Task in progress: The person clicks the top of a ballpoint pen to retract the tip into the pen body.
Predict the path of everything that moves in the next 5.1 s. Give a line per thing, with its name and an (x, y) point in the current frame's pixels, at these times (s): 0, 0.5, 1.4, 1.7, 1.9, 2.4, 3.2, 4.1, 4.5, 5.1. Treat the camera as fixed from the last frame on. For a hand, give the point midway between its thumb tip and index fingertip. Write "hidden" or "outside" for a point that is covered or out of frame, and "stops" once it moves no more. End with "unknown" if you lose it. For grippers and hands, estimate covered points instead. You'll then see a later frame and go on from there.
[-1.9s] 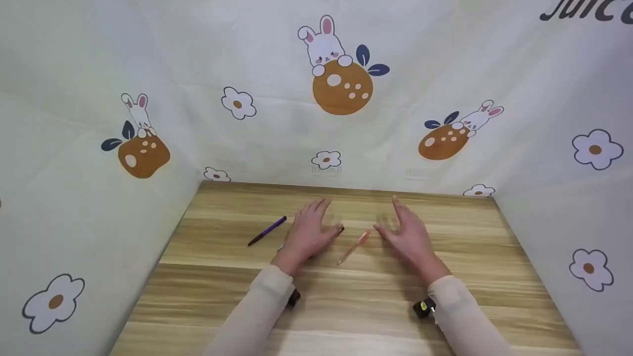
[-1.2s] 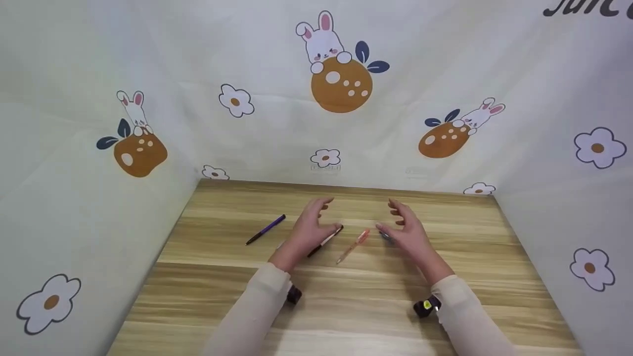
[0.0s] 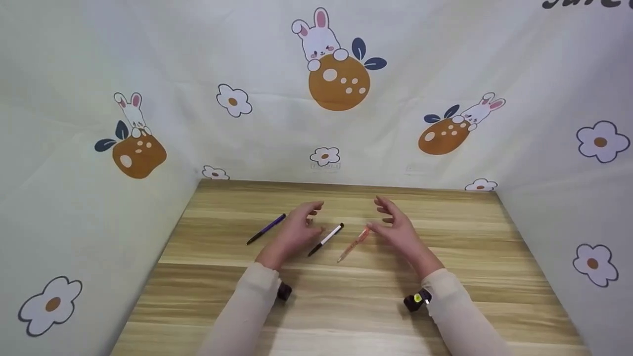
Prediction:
left hand: (319, 219) (311, 218) (296, 217) (292, 219) (289, 219) (281, 221) (269, 226) (260, 232) (257, 234) (257, 236)
right hand: (369, 213) (359, 212) (344, 212) (339, 212) (337, 212) (327, 211) (314, 212) (303, 213) (301, 213) (295, 215)

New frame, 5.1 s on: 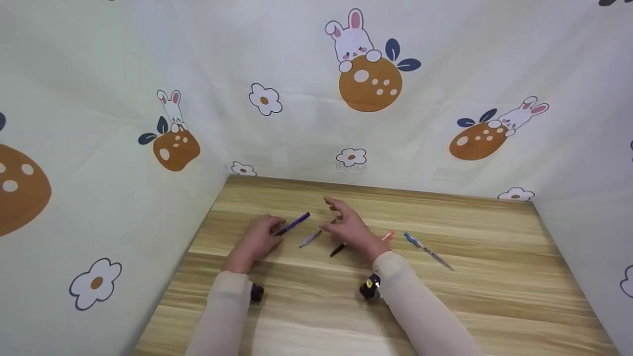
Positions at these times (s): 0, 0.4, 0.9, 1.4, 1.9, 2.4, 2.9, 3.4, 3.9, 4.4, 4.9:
purple and black pen: (289, 226) (289, 226) (290, 224) (293, 225) (302, 221) (315, 217) (325, 218) (335, 219) (343, 219) (351, 216) (365, 218)
left hand: (280, 233) (282, 233) (283, 233) (281, 233) (289, 230) (303, 230) (313, 231) (321, 232) (329, 232) (341, 233) (354, 234)
right hand: (319, 214) (318, 214) (317, 215) (318, 215) (321, 212) (328, 206) (334, 204) (334, 204) (336, 204) (343, 203) (355, 205)

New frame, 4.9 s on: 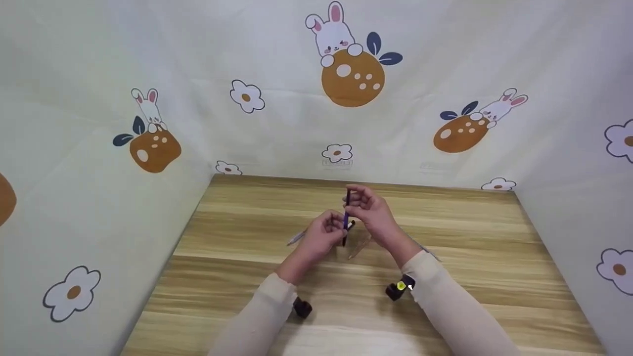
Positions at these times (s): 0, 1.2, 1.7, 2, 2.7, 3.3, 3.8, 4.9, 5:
purple and black pen: (346, 218) (362, 220) (364, 220) (365, 219) (365, 218) (365, 217) (362, 219) (343, 216) (340, 216)
left hand: (342, 230) (359, 234) (360, 234) (360, 233) (361, 231) (360, 232) (358, 232) (337, 230) (334, 228)
right hand: (342, 201) (357, 203) (359, 203) (360, 202) (361, 201) (360, 200) (359, 201) (347, 202) (347, 202)

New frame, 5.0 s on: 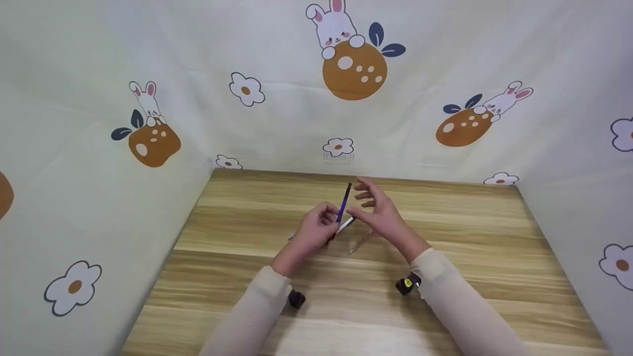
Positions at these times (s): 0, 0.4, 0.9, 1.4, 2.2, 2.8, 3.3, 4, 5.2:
purple and black pen: (341, 211) (334, 210) (319, 213) (311, 211) (296, 214) (290, 213) (284, 214) (278, 215) (278, 219)
left hand: (335, 223) (326, 221) (314, 218) (307, 217) (291, 217) (284, 217) (278, 217) (272, 218) (272, 222)
right hand: (348, 196) (342, 197) (335, 197) (327, 196) (313, 198) (308, 200) (299, 201) stops

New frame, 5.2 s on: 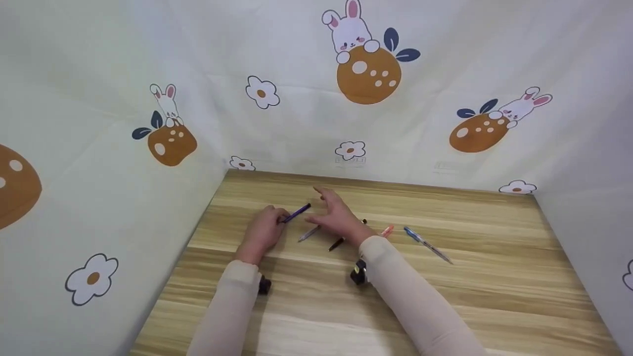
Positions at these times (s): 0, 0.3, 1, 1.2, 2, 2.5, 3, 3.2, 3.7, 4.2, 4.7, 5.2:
white and clear gray pen: (315, 228) (315, 228) (315, 228) (315, 228) (315, 228) (315, 228) (315, 228) (317, 227) (318, 227) (323, 224) (340, 221) (353, 220)
left hand: (283, 223) (282, 224) (285, 219) (290, 219) (304, 227) (310, 229) (311, 232) (310, 233) (311, 233) (315, 230) (330, 230) (345, 230)
right hand: (307, 205) (307, 205) (316, 205) (320, 205) (329, 209) (337, 211) (339, 213) (339, 213) (340, 213) (344, 212) (353, 205) (361, 203)

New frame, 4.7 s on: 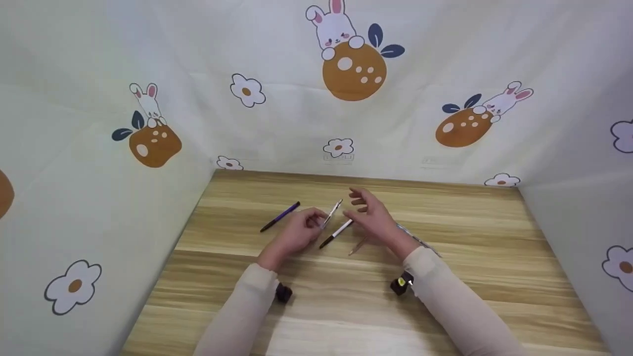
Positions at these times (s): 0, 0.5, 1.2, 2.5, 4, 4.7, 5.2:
white and clear gray pen: (328, 219) (342, 217) (352, 220) (358, 220) (361, 220) (360, 220) (352, 219)
left hand: (320, 228) (335, 227) (347, 231) (354, 233) (358, 233) (355, 233) (346, 232)
right hand: (343, 203) (350, 200) stops

